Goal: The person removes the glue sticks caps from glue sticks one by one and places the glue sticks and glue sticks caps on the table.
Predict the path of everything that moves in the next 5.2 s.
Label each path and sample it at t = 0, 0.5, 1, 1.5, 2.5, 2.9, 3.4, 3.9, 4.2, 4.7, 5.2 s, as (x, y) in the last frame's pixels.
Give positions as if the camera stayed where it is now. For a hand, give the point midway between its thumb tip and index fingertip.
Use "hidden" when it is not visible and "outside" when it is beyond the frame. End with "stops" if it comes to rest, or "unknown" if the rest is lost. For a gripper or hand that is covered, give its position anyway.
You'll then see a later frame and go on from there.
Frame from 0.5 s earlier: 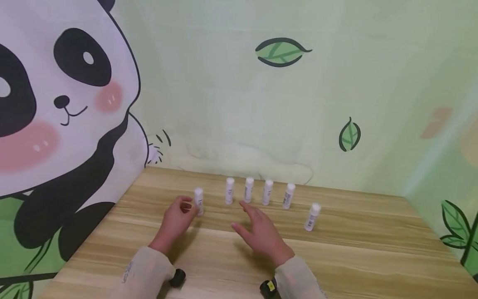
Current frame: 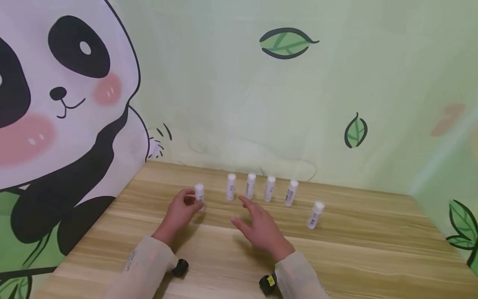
white glue stick: (199, 197) (199, 197) (199, 198) (203, 199) (219, 205) (228, 209) (232, 214) (235, 217) stops
translucent glue stick cap: (199, 188) (199, 188) (199, 189) (202, 189) (219, 195) (228, 198) (233, 203) (236, 206) stops
left hand: (200, 193) (202, 192) (203, 193) (207, 194) (222, 201) (230, 205) (234, 209) (237, 211) (239, 212) stops

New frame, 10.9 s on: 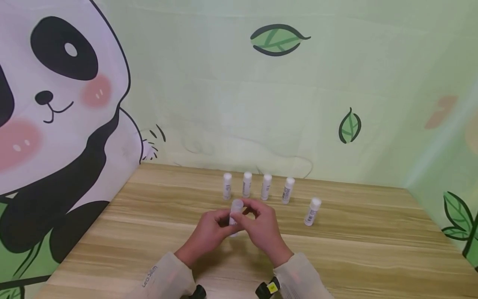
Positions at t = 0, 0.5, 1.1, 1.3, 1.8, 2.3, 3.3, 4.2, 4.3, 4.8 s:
white glue stick: (234, 221) (228, 218) (224, 217) (223, 217) (222, 217) (221, 218) (221, 221) stops
translucent glue stick cap: (238, 205) (242, 201) (240, 209) (239, 211) (236, 213) (235, 216) (233, 226) (233, 229) stops
left hand: (241, 215) (235, 214) (231, 213) (230, 212) (229, 213) (228, 214) (228, 217) (227, 221) stops
right hand: (231, 203) (236, 198) (234, 203) (232, 206) (231, 210) (231, 211) (228, 221) (228, 225) stops

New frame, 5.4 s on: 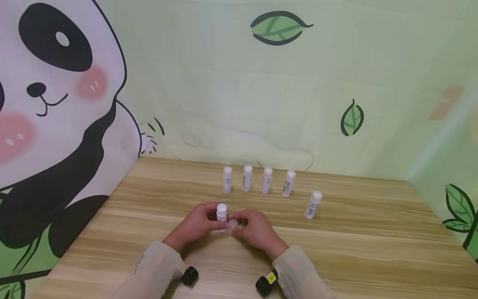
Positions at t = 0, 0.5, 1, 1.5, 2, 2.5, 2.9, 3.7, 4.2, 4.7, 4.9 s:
left hand: (228, 216) (228, 215) (220, 196) (214, 183) (217, 178) (223, 175) (227, 173) (230, 177) stops

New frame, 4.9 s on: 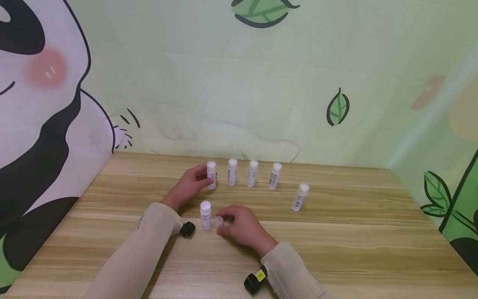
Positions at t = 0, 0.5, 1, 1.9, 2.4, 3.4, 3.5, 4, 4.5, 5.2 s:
white glue stick: (211, 175) (210, 175) (212, 176) (216, 179) (217, 177) (224, 185) (226, 186) (233, 195) (235, 198) (236, 201)
left hand: (215, 172) (214, 172) (215, 173) (220, 177) (221, 174) (228, 183) (230, 183) (235, 191) (236, 195) (240, 196)
right hand: (215, 217) (215, 218) (215, 215) (219, 201) (220, 195) (228, 183) stops

